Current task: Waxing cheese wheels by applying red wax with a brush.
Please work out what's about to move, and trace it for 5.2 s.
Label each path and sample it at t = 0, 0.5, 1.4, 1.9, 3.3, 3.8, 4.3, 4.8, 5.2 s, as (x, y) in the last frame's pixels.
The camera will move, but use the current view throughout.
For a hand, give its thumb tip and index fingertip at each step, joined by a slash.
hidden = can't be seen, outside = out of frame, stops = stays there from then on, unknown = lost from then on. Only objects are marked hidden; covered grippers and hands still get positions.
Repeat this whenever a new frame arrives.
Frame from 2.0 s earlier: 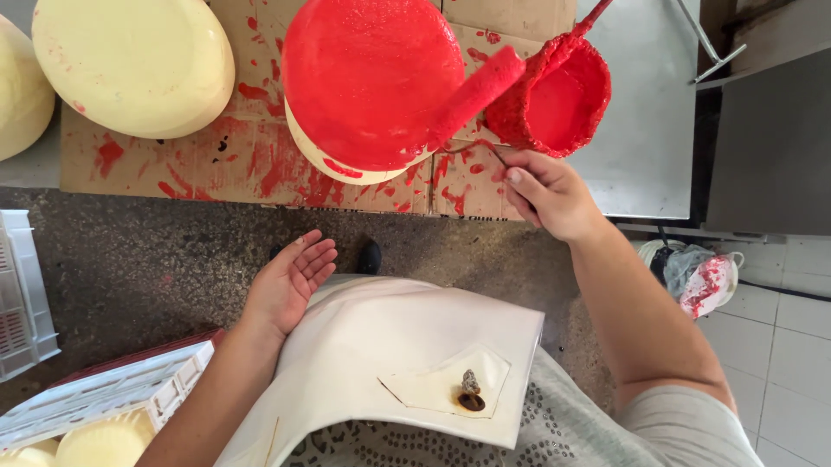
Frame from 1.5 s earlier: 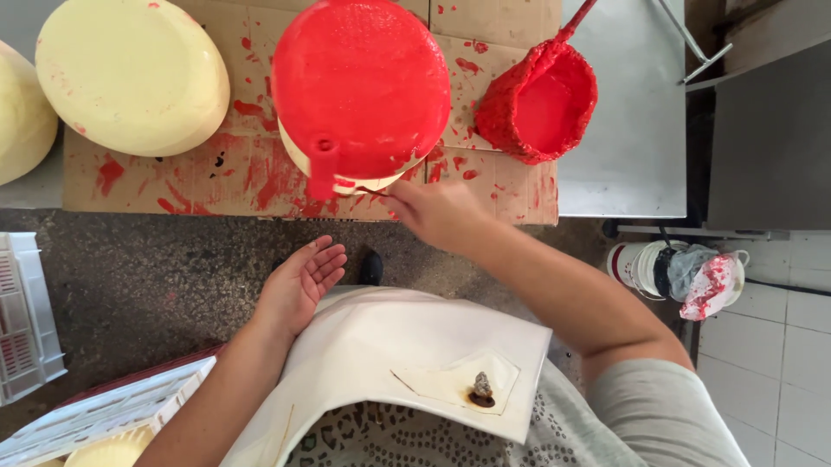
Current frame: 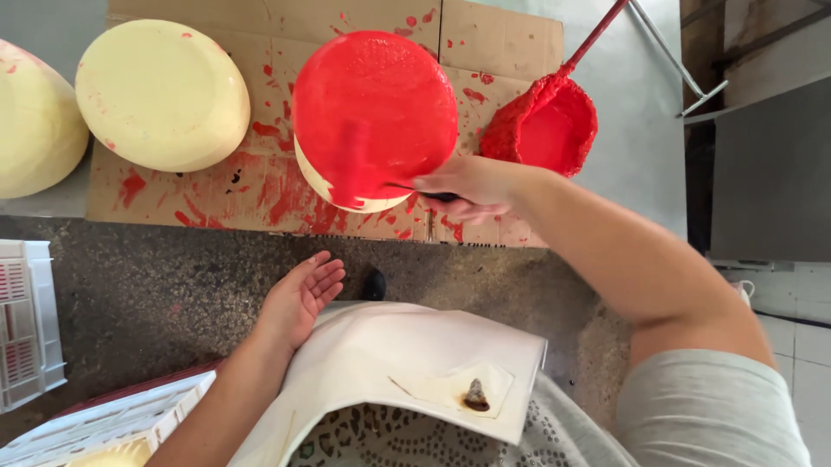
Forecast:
small paint roller with red wax: (351, 166) (453, 164) (402, 173) (307, 145) (405, 93) (450, 201) (419, 196) (384, 197) (446, 152)
left hand: (315, 261)/(328, 256) (305, 260)/(318, 255) (290, 255)/(305, 251) (318, 252)/(332, 249) (294, 255)/(308, 250) (288, 249)/(303, 245) (295, 256)/(307, 251) (325, 258)/(335, 252) (322, 262)/(332, 256)
right hand: (419, 187)/(439, 212) (529, 190)/(534, 189) (467, 195)/(488, 193) (373, 159)/(411, 179) (453, 112)/(482, 140) (492, 215)/(511, 220) (462, 206)/(487, 210) (439, 206)/(451, 210) (492, 178)/(512, 189)

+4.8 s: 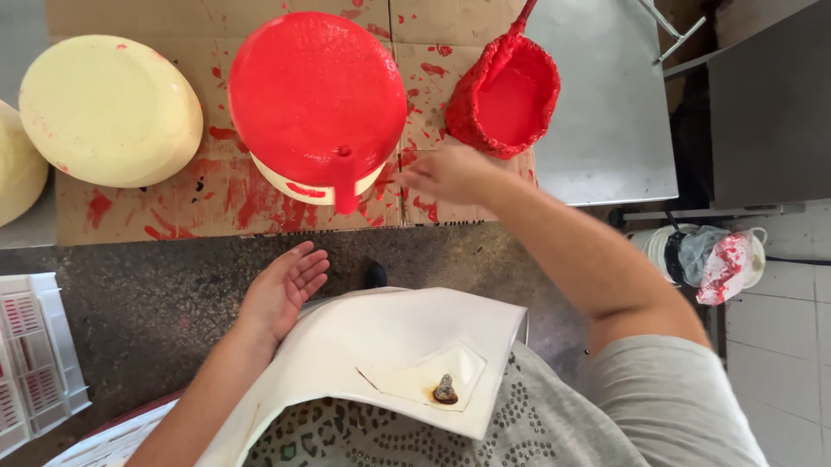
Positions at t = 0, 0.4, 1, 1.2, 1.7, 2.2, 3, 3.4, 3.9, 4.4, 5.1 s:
small paint roller with red wax: (344, 182) (397, 126) (413, 125) (404, 118) (414, 141) (343, 192) (319, 184) (397, 181) (369, 167) (240, 153) (204, 79)
left hand: (296, 251)/(309, 244) (295, 256)/(307, 249) (293, 256)/(306, 249) (295, 257)/(308, 249) (296, 259)/(309, 252) (302, 254)/(313, 247) (261, 272)/(275, 262) (167, 307)/(188, 294) (111, 323)/(141, 309) (122, 311)/(152, 299) (139, 308)/(165, 299)
right hand: (401, 183)/(417, 187) (448, 147)/(473, 157) (455, 155)/(479, 170) (449, 163)/(458, 186) (458, 167)/(476, 182) (397, 192)/(417, 188) (361, 209)/(380, 213) (423, 213)/(436, 226) (385, 214)/(391, 253) (274, 207)/(273, 236) (233, 152)/(215, 170)

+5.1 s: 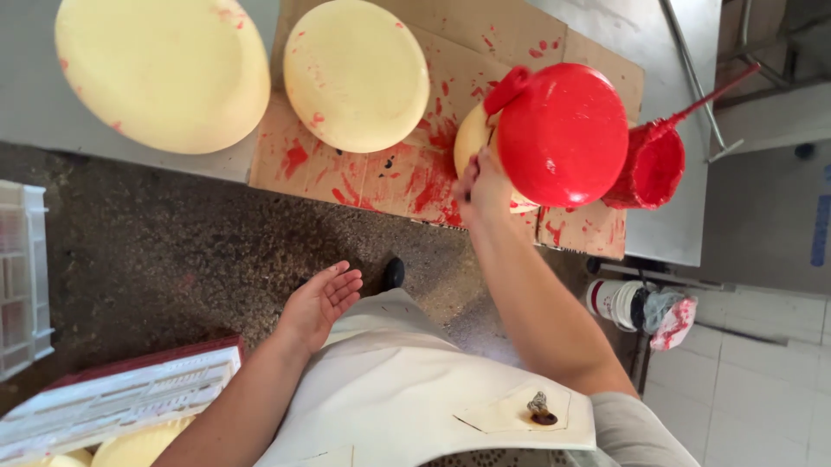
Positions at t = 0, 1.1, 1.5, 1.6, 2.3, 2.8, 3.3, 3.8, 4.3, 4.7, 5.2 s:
small paint roller with red wax: (506, 91) (714, 194) (654, 191) (655, 189) (655, 191) (655, 191) (655, 191) (655, 191) (655, 191) (655, 191) hidden
red waxed cheese wheel: (562, 135) (562, 135) (562, 135) (562, 135) (562, 135) (557, 141) (573, 117) (582, 82) (602, 66) (618, 55) (617, 84)
left hand: (336, 268)/(347, 263) (432, 213)/(432, 213) (455, 209)/(448, 209) (459, 210)/(447, 208) (502, 118)/(490, 134) (510, 87)/(511, 96) (561, 15)/(543, 61) (510, 36)/(509, 57) (501, 55)/(505, 78) (535, 27)/(534, 71) (555, 30)/(557, 58)
right hand: (488, 153)/(475, 165) (674, 235)/(675, 235) (632, 229)/(635, 225) (633, 223)/(639, 222) (632, 229)/(629, 219) (571, 175)/(550, 179) (580, 178)/(547, 179) (639, 109)/(593, 110) (679, 75)/(618, 81) (684, 28)/(613, 49) (687, 42)/(611, 68)

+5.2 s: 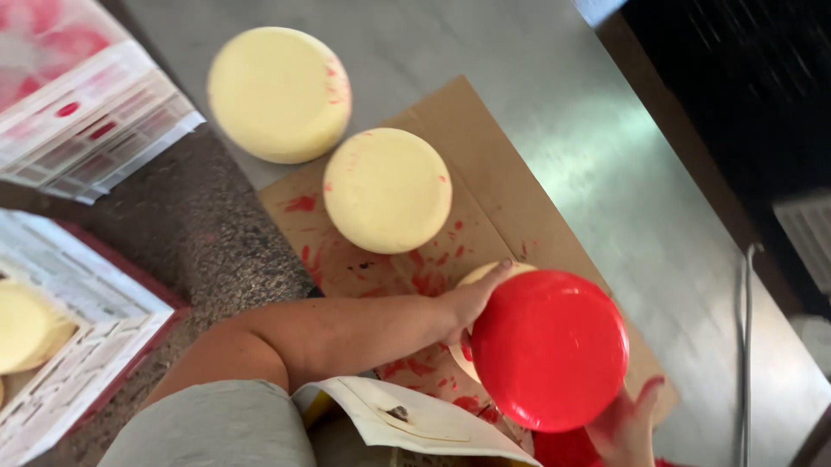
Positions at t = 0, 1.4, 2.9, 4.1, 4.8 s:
red waxed cheese wheel: (549, 350) outside (72, 60) (65, 37) (30, 21)
left hand: (509, 256)/(520, 288) outside (25, 61)/(52, 69) (45, 85)/(83, 85) outside
right hand: (661, 378)/(586, 345) outside/(40, 2) (114, 30)/(118, 52) outside/(41, 7) outside

